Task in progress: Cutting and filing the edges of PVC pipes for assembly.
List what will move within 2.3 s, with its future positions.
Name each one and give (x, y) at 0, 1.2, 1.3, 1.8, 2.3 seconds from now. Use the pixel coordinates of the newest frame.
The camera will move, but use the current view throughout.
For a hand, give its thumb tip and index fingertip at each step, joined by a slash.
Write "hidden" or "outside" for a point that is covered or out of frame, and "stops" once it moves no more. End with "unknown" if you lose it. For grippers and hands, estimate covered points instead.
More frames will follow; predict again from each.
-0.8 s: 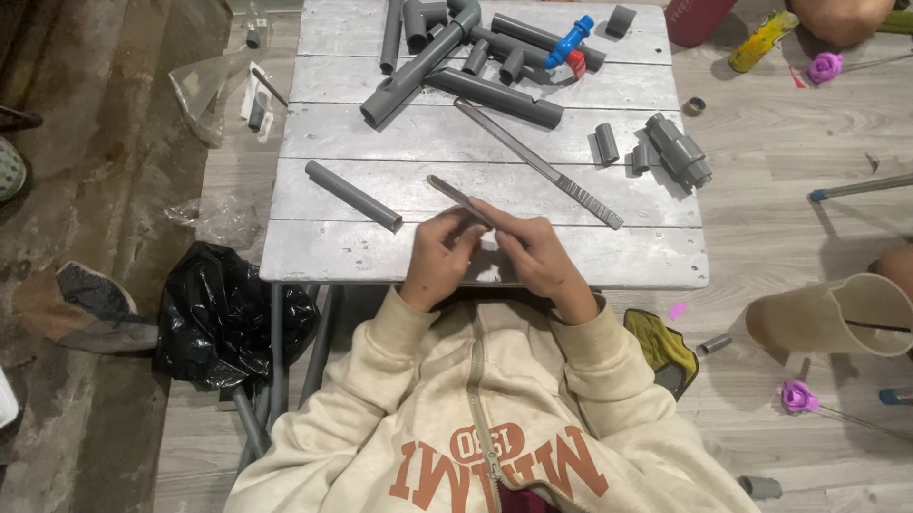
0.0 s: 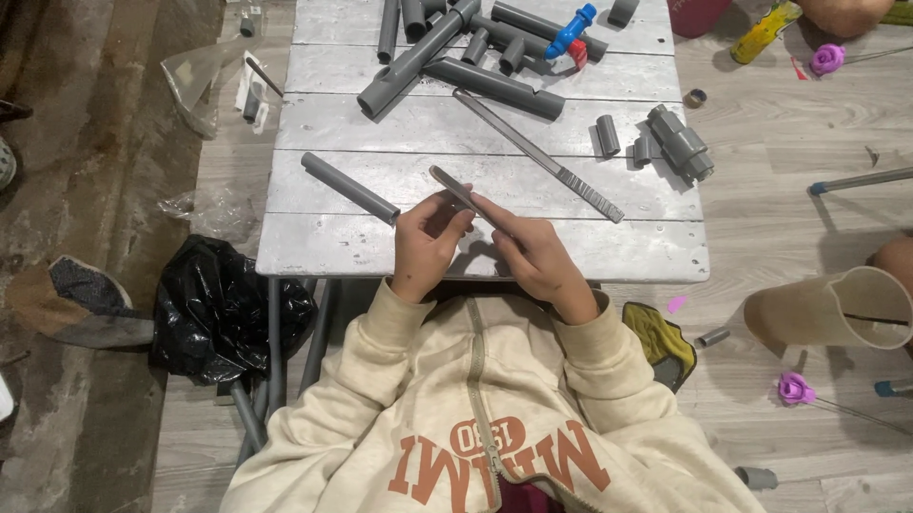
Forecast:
left hand: (471, 213)/(470, 189) (457, 206)/(464, 185) (476, 224)/(483, 208) (476, 225)/(483, 208) (458, 214)/(470, 195)

